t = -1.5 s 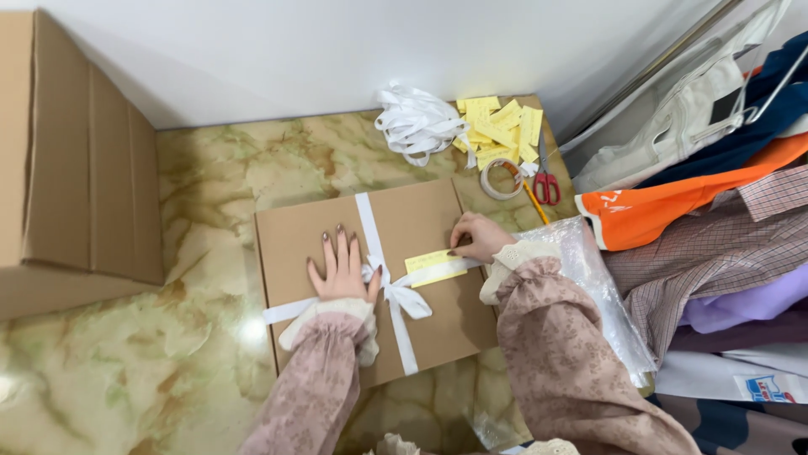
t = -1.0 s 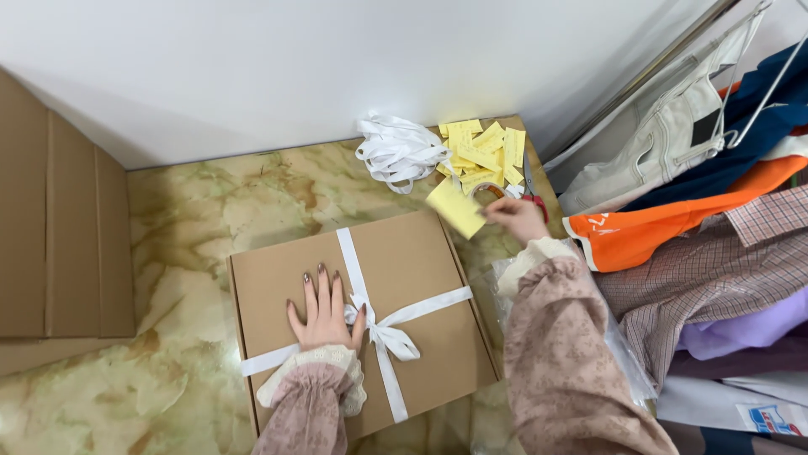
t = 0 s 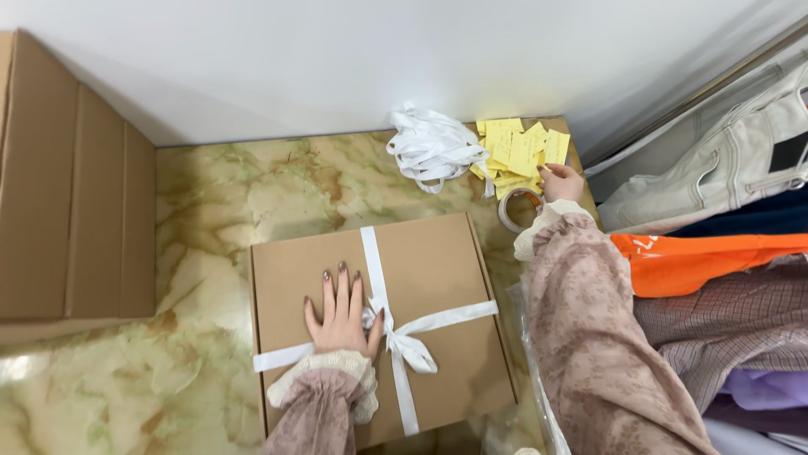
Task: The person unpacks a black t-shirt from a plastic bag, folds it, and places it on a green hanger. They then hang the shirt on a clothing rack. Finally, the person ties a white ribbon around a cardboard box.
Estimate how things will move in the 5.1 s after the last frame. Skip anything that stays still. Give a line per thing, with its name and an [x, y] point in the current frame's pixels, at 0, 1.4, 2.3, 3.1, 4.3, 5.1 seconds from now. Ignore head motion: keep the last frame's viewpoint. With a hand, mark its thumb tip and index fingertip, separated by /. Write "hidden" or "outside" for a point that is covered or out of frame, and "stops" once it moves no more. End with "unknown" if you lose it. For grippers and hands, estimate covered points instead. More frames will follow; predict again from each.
long white ribbon: [393, 336] [391, 326] [397, 317] [396, 327] [399, 325] [402, 333]
left hand: [381, 312]/[357, 275] [371, 340]/[353, 310] [375, 343]/[356, 311] [374, 343]/[355, 311] [375, 344]/[356, 310] [389, 352]/[393, 337]
right hand: [539, 168]/[545, 167] [394, 254]/[394, 259] [402, 309]/[411, 298] [424, 275]/[425, 267] [406, 346]/[405, 344] [407, 358]/[405, 357]

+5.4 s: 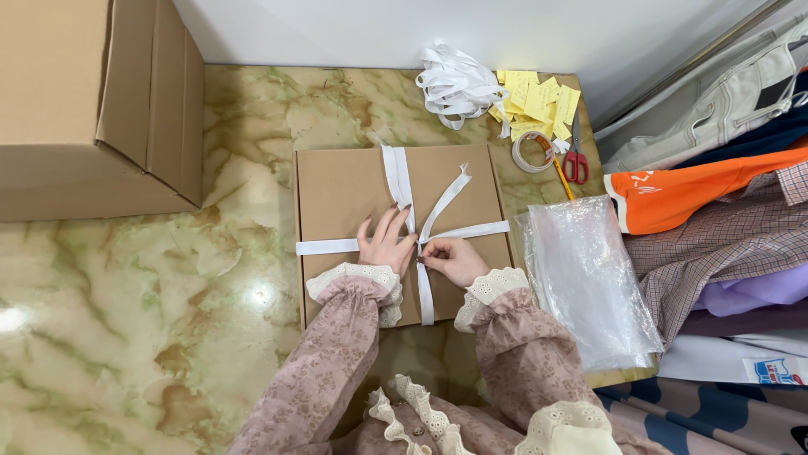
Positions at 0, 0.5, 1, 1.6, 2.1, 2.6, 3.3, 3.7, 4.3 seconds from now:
right hand: [423, 261]/[421, 261] [427, 247]/[420, 236] [429, 248]/[426, 245] [428, 253]/[427, 248] [429, 253]/[428, 249] [428, 253]/[427, 249] [426, 247]/[421, 232] [426, 248]/[425, 243] [426, 254]/[426, 251]

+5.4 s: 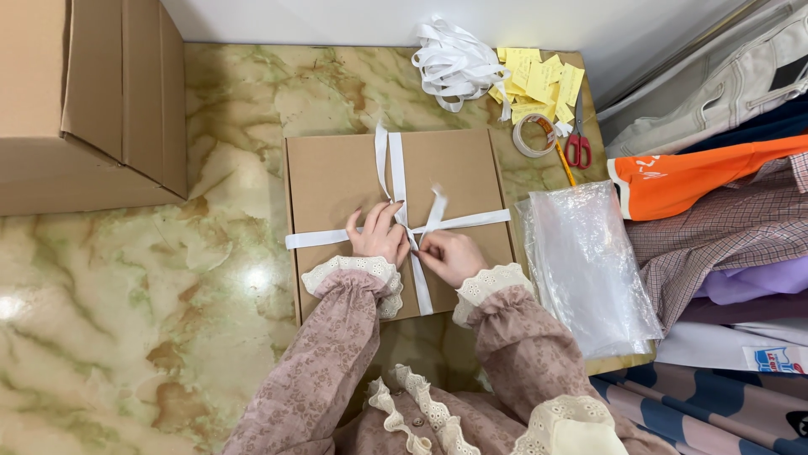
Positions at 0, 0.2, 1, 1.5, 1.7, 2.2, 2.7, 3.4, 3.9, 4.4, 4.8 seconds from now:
left hand: [401, 232]/[398, 236] [401, 232]/[398, 235] [401, 231]/[398, 234] [401, 232]/[398, 235] [401, 232]/[398, 236] [401, 232]/[398, 236] [400, 231]/[396, 235] [392, 228]/[388, 229] [390, 227]/[387, 227] [387, 226]/[384, 226] [401, 229]/[387, 216]
right hand: [421, 255]/[423, 252] [423, 260]/[426, 264] [419, 236]/[416, 229] [416, 235]/[411, 228] [415, 235]/[411, 229] [413, 238]/[412, 233] [413, 237]/[414, 235] [428, 234]/[426, 230] [422, 230]/[424, 212] [439, 220]/[437, 216] [452, 217]/[456, 204]

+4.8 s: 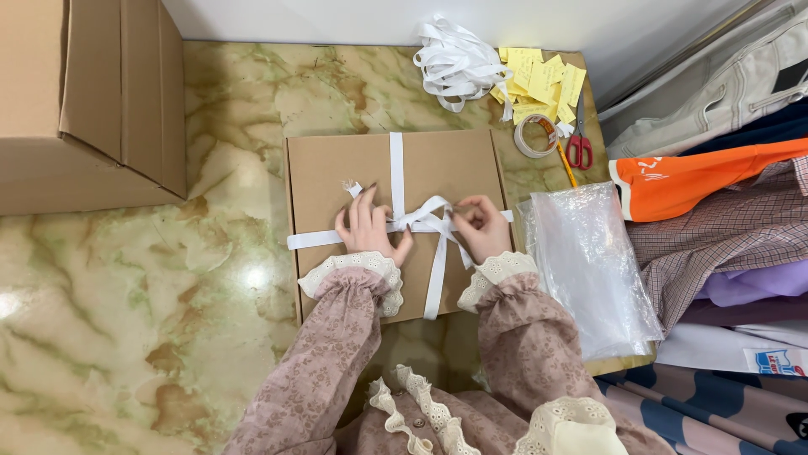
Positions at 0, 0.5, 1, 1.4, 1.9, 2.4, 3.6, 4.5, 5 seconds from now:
long white ribbon: [417, 220] [417, 221] [413, 218] [413, 219] [415, 224] [417, 230] [394, 234] [391, 221] [371, 213]
flat brown cardboard box: [400, 225] [400, 225] [400, 225] [400, 225] [400, 225] [400, 225] [400, 225] [409, 241] [404, 261]
left hand: [403, 229]/[390, 217] [392, 230]/[394, 222] [386, 231]/[387, 222] [384, 237]/[383, 232] [387, 255]/[385, 251] [396, 278]/[386, 273] [387, 309]/[382, 309] [338, 235]/[333, 240] [344, 217]/[336, 232]
right hand: [455, 218]/[459, 205] [458, 201]/[458, 200] [479, 175]/[482, 181] [477, 171]/[478, 181] [477, 170]/[479, 178] [468, 175]/[477, 166] [411, 229]/[412, 200] [444, 210]/[449, 218] [384, 223]/[387, 237]

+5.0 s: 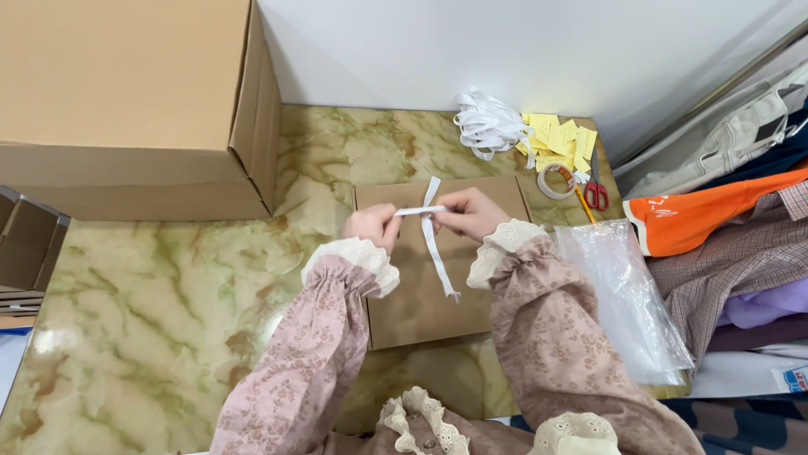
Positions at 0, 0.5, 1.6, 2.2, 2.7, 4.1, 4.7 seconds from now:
long white ribbon: [423, 212] [422, 190] [422, 210] [423, 185] [389, 219] [408, 225] [390, 199]
left hand: [400, 218]/[392, 231] [367, 203]/[363, 223] [379, 195]/[371, 218] [344, 221]/[340, 240] [374, 210]/[364, 228] [395, 253]/[385, 210] [415, 191]/[404, 231]
right hand: [434, 216]/[436, 228] [469, 207]/[466, 210] [446, 195]/[443, 164] [506, 140]/[512, 171] [392, 211]/[386, 200] [414, 205]/[423, 223] [454, 212]/[441, 182]

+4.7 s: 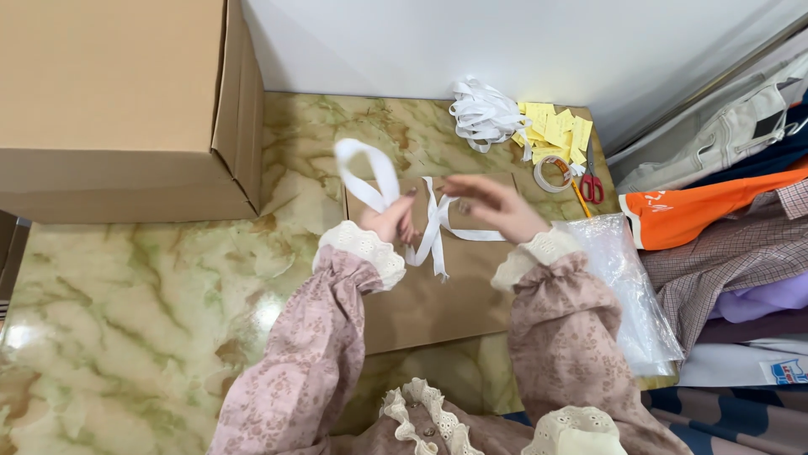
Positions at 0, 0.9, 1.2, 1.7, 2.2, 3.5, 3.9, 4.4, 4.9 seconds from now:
long white ribbon: [389, 197] [386, 224] [398, 203] [416, 198] [410, 201] [367, 180] [386, 186] [425, 181] [396, 185]
flat brown cardboard box: [439, 262] [439, 262] [439, 262] [439, 262] [439, 262] [411, 254] stops
left hand: [415, 189]/[404, 231] [386, 198]/[389, 216] [448, 240]/[439, 194] [456, 214]/[453, 227] [445, 190]/[426, 231] [392, 168]/[372, 209] [433, 200]/[422, 202] [472, 214]/[461, 195] [428, 170]/[418, 215]
right hand: [459, 213]/[445, 181] [486, 204]/[495, 225] [457, 188]/[469, 214] [454, 195]/[440, 175] [499, 245]/[499, 251] [611, 93]/[651, 120] [498, 149]/[501, 148] [423, 182]/[428, 178] [472, 251]/[463, 232]

